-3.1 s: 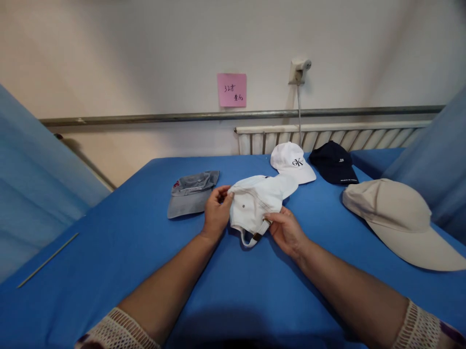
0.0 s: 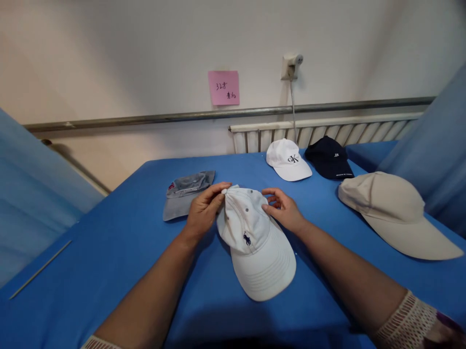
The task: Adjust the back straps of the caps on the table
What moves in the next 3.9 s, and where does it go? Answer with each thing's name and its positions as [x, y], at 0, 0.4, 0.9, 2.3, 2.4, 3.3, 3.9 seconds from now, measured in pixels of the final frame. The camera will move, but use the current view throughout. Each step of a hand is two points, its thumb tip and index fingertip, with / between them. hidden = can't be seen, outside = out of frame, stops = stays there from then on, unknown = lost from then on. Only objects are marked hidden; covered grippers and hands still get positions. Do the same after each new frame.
pale blue cap with polo logo: [253, 240] [258, 245] [262, 236] [242, 252] [238, 256] [239, 249] [238, 239]
left hand: [225, 194]/[229, 186] [241, 198]/[248, 192] [239, 211]/[239, 212] [239, 204]/[241, 186] [244, 205]/[247, 192] [237, 202]/[238, 197] [227, 198]/[227, 193]
right hand: [263, 207]/[262, 195] [263, 203]/[258, 202] [276, 198]/[277, 200] [264, 219]/[262, 220] [262, 223]/[260, 224] [259, 224]/[256, 222] [271, 201]/[267, 193]

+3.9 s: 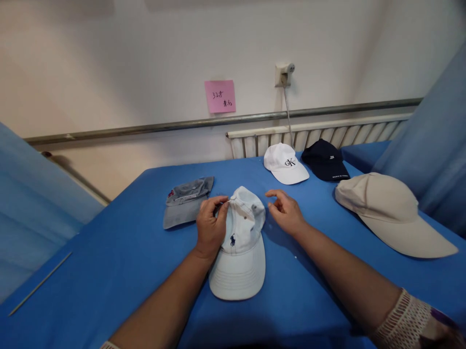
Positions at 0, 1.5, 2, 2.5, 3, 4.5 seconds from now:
pale blue cap with polo logo: [239, 244] [241, 251] [240, 246] [242, 243] [243, 243] [249, 226]
left hand: [227, 204]/[227, 199] [248, 225]/[248, 228] [215, 201]/[217, 202] [220, 203]/[221, 201] [225, 206]/[227, 204] [217, 201]/[219, 197]
right hand: [270, 206]/[266, 197] [253, 212]/[256, 212] [259, 208]/[261, 208] [264, 206]/[264, 204] [260, 205]/[259, 195] [278, 252]/[284, 255]

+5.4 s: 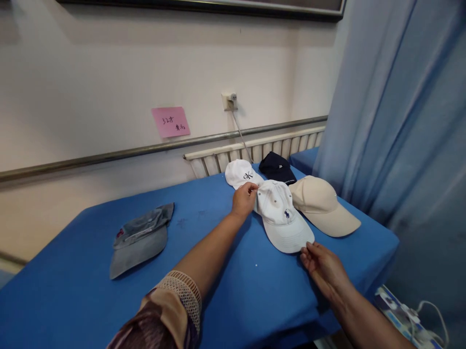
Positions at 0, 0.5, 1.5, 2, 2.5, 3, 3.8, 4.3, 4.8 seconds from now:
pale blue cap with polo logo: [283, 215] [281, 219] [281, 219] [282, 221] [283, 227] stops
gray cap with white lettering: [141, 239] [141, 239] [144, 238] [144, 238] [144, 239] [149, 241] [191, 249] [183, 237] [177, 226]
left hand: [254, 192]/[258, 189] [223, 212]/[226, 207] [158, 237]/[159, 230] [159, 239]/[162, 234] [159, 239]/[162, 234] [136, 243]/[127, 239] [171, 236]/[172, 226] [192, 242]/[199, 246] [198, 240]/[200, 231]
right hand: [303, 243]/[310, 244] [297, 279]/[299, 271] [252, 273]/[253, 270] [298, 256]/[299, 253] [297, 262]/[301, 262] [249, 287]/[252, 279] [234, 218]/[237, 212] [228, 221]/[229, 216] [225, 228]/[224, 224]

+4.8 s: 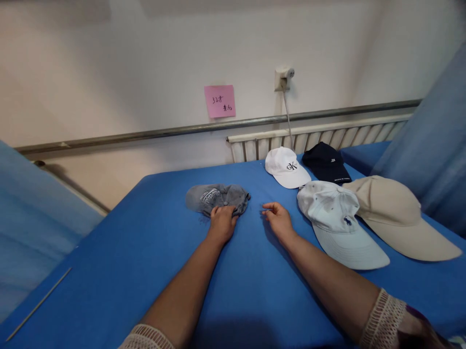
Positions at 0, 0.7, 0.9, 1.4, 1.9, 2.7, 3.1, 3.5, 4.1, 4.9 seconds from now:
gray cap with white lettering: [218, 200] [234, 208] [237, 210] [237, 209] [235, 208] stops
left hand: [237, 217]/[239, 209] [231, 207]/[234, 210] [237, 211]/[239, 212] [232, 212]/[233, 203] [253, 227]/[253, 219] [249, 220]/[246, 221] [251, 221]/[245, 221] [231, 206]/[236, 210] [237, 208]/[237, 216] [247, 221]/[242, 230]
right hand: [266, 211]/[263, 207] [250, 229]/[249, 204] [256, 220]/[249, 207] [257, 212]/[252, 213] [256, 213]/[257, 215] [248, 227]/[249, 219] [249, 224]/[250, 219] [253, 216]/[254, 210] [250, 221]/[250, 214] [247, 229]/[246, 221]

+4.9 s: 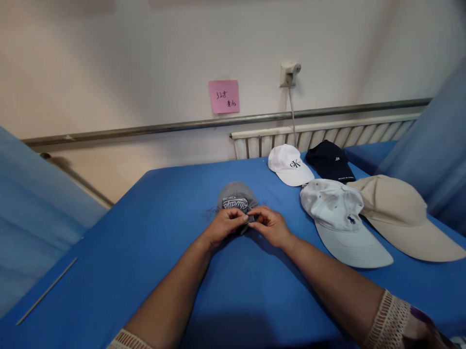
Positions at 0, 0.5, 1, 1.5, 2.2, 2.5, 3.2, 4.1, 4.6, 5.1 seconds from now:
left hand: [250, 217]/[245, 225] [255, 225]/[254, 214] [254, 223]/[253, 220] [252, 223]/[254, 218] [249, 220]/[245, 215] [250, 222]/[246, 217] [249, 222]/[245, 217] [248, 211]/[244, 213] [249, 213]/[245, 214] [251, 220]/[246, 219]
right hand: [250, 224]/[248, 216] [250, 223]/[255, 217] [253, 217]/[254, 216] [256, 211]/[258, 212] [251, 220]/[249, 212] [251, 220]/[249, 213] [250, 221]/[251, 214] [253, 218]/[252, 211] [252, 220]/[251, 212] [252, 223]/[250, 216]

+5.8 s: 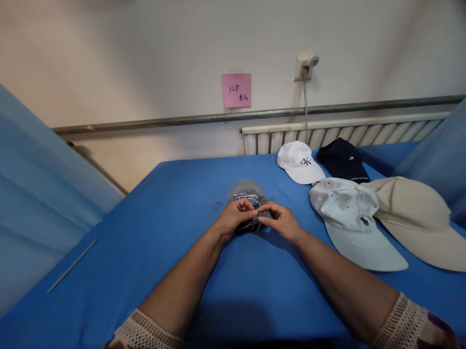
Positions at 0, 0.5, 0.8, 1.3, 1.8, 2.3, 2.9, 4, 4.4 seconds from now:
left hand: [261, 214]/[253, 213] [259, 212]/[254, 212] [260, 215]/[256, 212] [261, 212]/[257, 210] [263, 217]/[262, 213] [261, 217]/[260, 213] [265, 220]/[267, 208] [253, 221]/[254, 216] [253, 221]/[254, 219]
right hand: [259, 220]/[257, 212] [261, 217]/[260, 209] [260, 217]/[259, 208] [263, 210]/[264, 211] [264, 210]/[267, 214] [268, 204]/[272, 210] [264, 210]/[262, 210] [258, 228]/[249, 223] [257, 226]/[255, 224]

